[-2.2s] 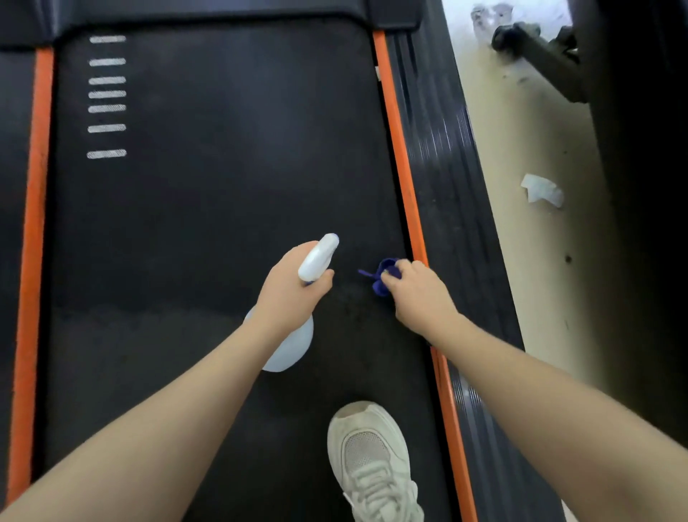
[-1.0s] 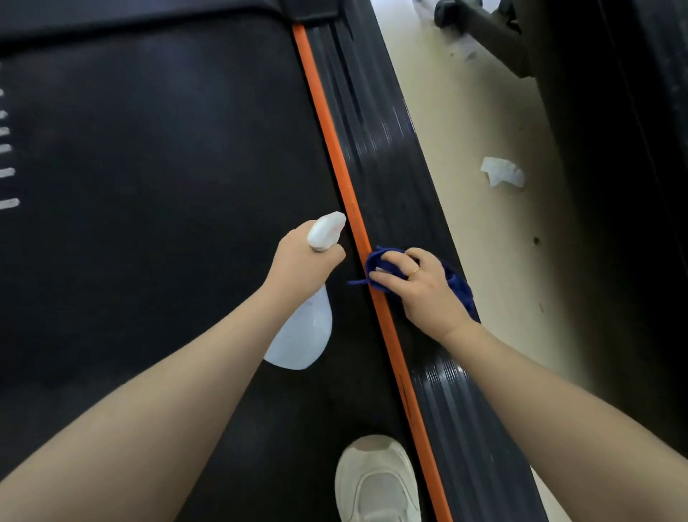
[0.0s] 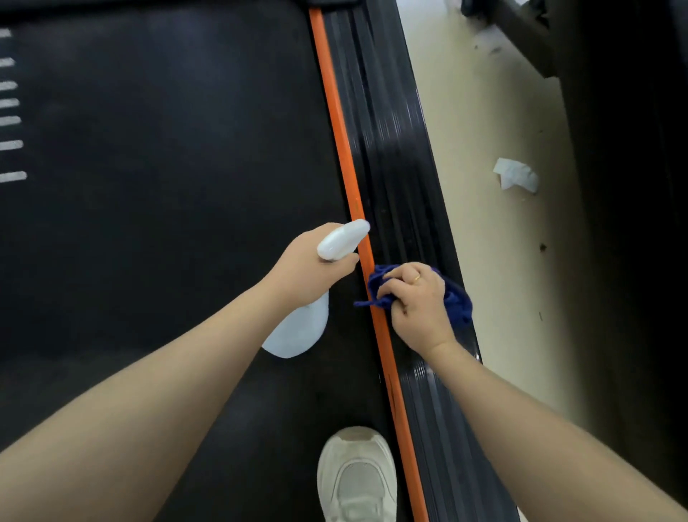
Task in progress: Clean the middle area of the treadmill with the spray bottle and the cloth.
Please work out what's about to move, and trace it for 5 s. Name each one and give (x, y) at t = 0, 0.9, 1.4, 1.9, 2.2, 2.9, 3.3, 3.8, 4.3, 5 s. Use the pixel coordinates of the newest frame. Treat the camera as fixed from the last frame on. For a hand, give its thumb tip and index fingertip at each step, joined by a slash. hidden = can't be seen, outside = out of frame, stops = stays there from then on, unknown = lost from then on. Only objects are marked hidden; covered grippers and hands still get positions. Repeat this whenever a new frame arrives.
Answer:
white spray bottle: (311, 295) outside outside outside outside outside outside outside outside outside
blue cloth: (419, 293) (165, 377) (122, 432) (187, 409) (200, 399) (125, 353) (70, 361) (73, 390) (39, 355) (84, 373)
left hand: (352, 252)/(353, 239) outside outside (78, 488)/(83, 462) (50, 471)/(51, 449) outside outside outside outside outside
right hand: (391, 292)/(381, 296) (153, 349)/(127, 344) (103, 397)/(98, 375) (178, 420)/(187, 371) (222, 407)/(207, 362) (124, 375)/(102, 345) (70, 380)/(34, 358) (54, 431)/(8, 424) (46, 378)/outside (92, 385)/(51, 376)

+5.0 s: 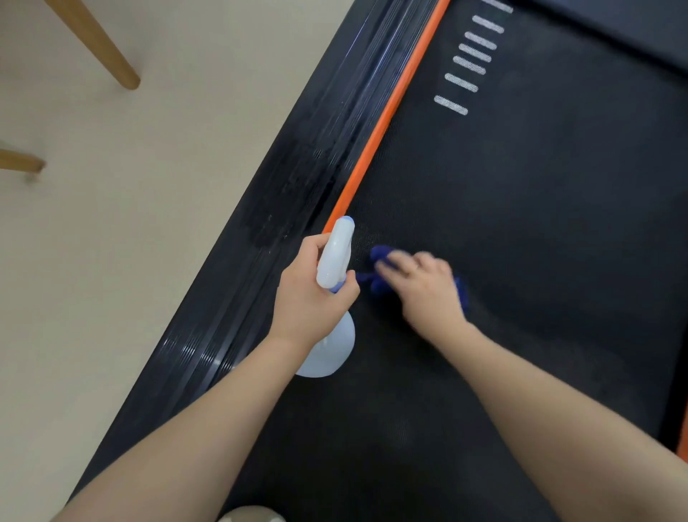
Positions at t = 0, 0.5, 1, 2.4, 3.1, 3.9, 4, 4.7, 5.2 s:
white spray bottle: (328, 303) (342, 308) (342, 313) (322, 296) (336, 306) (356, 317) (370, 331) (546, 458) (506, 426)
blue cloth: (414, 280) (458, 274) (445, 328) (382, 247) (443, 309) (429, 326) (469, 353) outside (645, 454)
left hand: (352, 274)/(339, 243) (368, 287)/(360, 251) (367, 289)/(358, 251) (342, 266)/(330, 231) (360, 279)/(354, 244) (380, 298)/(389, 270) (417, 328)/(426, 314) (609, 479)/(611, 451) (543, 391)/(549, 369)
right hand: (408, 293)/(387, 265) (449, 288)/(435, 255) (436, 346)/(417, 310) (366, 256)/(355, 224) (440, 326)/(421, 289) (424, 353)/(405, 314) (473, 397)/(457, 347) outside (652, 458)/(657, 421)

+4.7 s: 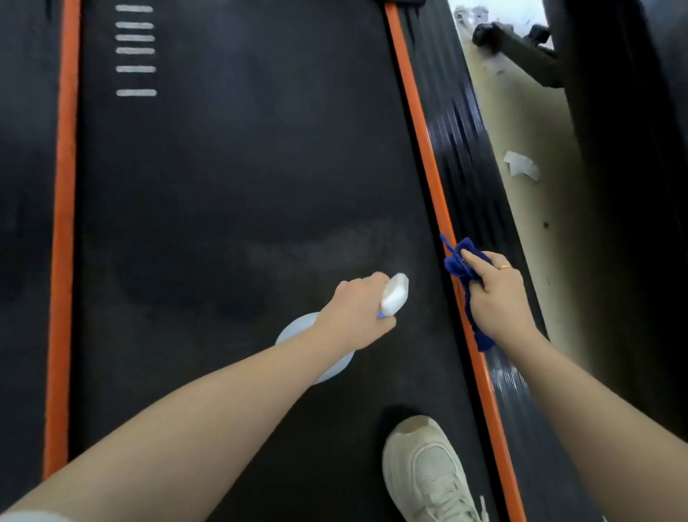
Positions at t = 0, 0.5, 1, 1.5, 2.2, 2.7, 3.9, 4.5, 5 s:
white spray bottle: (344, 326) (295, 324) (214, 308) (218, 310) (233, 307) (258, 305) (325, 266) (325, 266) (269, 278)
blue cloth: (471, 288) (426, 276) (292, 279) (284, 259) (301, 281) (358, 235) (406, 234) (381, 292) (343, 276)
left hand: (385, 310)/(384, 290) (309, 279)/(305, 260) (215, 267)/(201, 243) (222, 268)/(205, 241) (245, 268)/(227, 242) (282, 275)/(276, 258) (352, 240)/(352, 220) (352, 244)/(353, 220) (272, 254)/(246, 218)
right hand: (475, 277)/(462, 252) (429, 275)/(423, 248) (287, 311)/(261, 284) (282, 282)/(252, 264) (317, 285)/(287, 283) (366, 255)/(340, 237) (417, 270)/(399, 232) (376, 309)/(351, 276) (343, 292)/(317, 269)

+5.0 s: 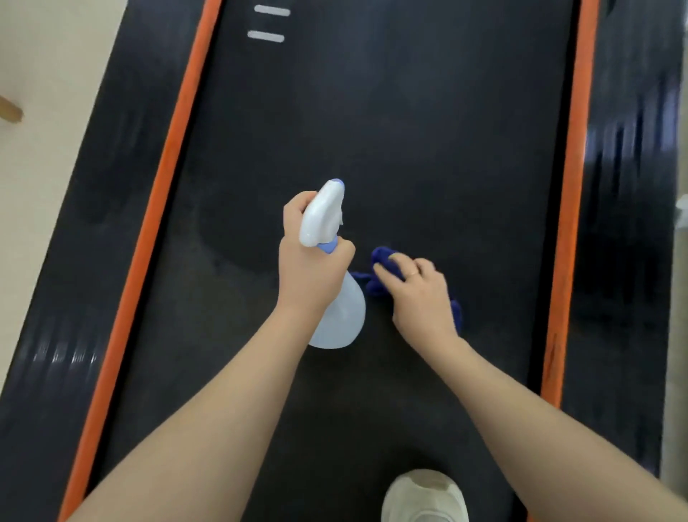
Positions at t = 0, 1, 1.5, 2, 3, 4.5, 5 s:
white spray bottle: (329, 271) (255, 270) (176, 293) (124, 301) (112, 310) (109, 315) (108, 335)
blue cloth: (411, 288) (348, 279) (318, 228) (239, 201) (202, 258) (210, 252) (185, 293)
left hand: (340, 247)/(326, 199) (268, 234)/(254, 188) (190, 253)/(166, 211) (137, 260)/(106, 224) (112, 277)/(68, 238) (120, 284)/(69, 238) (89, 296)/(57, 271)
right hand: (404, 305)/(384, 271) (334, 303)/(307, 271) (317, 238)/(294, 212) (238, 219)/(215, 199) (175, 261)/(172, 255) (207, 261)/(182, 254) (174, 273)/(159, 251)

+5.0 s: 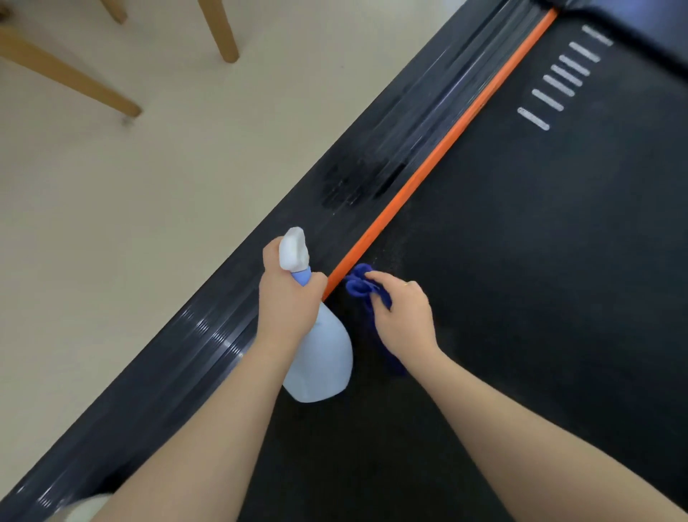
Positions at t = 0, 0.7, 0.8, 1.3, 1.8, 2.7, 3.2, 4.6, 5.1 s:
white spray bottle: (310, 321) (269, 326) (260, 352) (265, 359) (277, 350) (280, 346) (284, 345) (425, 471) (309, 360)
blue cloth: (374, 310) (311, 248) (292, 278) (377, 176) (388, 185) (351, 208) (361, 201) (608, 484) (418, 340)
left hand: (313, 277)/(295, 240) (264, 280)/(240, 244) (256, 305)/(228, 268) (269, 310)/(250, 272) (291, 307)/(276, 261) (297, 302)/(279, 257) (298, 302)/(284, 257) (491, 457)/(503, 416) (342, 318)/(350, 289)
right hand: (375, 287)/(368, 260) (287, 264)/(271, 235) (259, 303)/(242, 273) (369, 176)/(355, 148) (387, 187)/(373, 164) (344, 215)/(322, 191) (359, 209)/(340, 188) (630, 469)/(610, 430) (407, 327)/(423, 297)

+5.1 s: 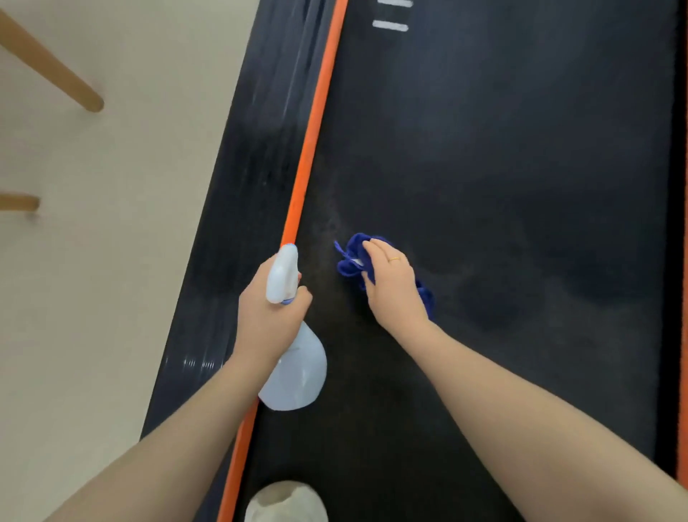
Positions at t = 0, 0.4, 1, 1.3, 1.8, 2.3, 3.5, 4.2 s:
white spray bottle: (289, 334) (300, 327) (279, 319) (277, 314) (280, 330) (282, 311) (281, 350) (288, 347)
blue cloth: (382, 271) (383, 220) (351, 230) (348, 220) (336, 230) (328, 194) (333, 287) (369, 268)
left hand: (300, 285)/(295, 257) (313, 273)/(313, 264) (290, 270)/(281, 240) (284, 267)/(271, 237) (282, 287)/(270, 249) (288, 266)/(288, 233) (289, 300)/(293, 280) (308, 292)/(312, 279)
right hand: (367, 266)/(368, 233) (391, 224)/(385, 201) (338, 255)/(312, 239) (328, 229)/(311, 205) (325, 246)/(313, 224) (327, 204)/(323, 194) (342, 306)/(329, 288) (364, 251)/(358, 233)

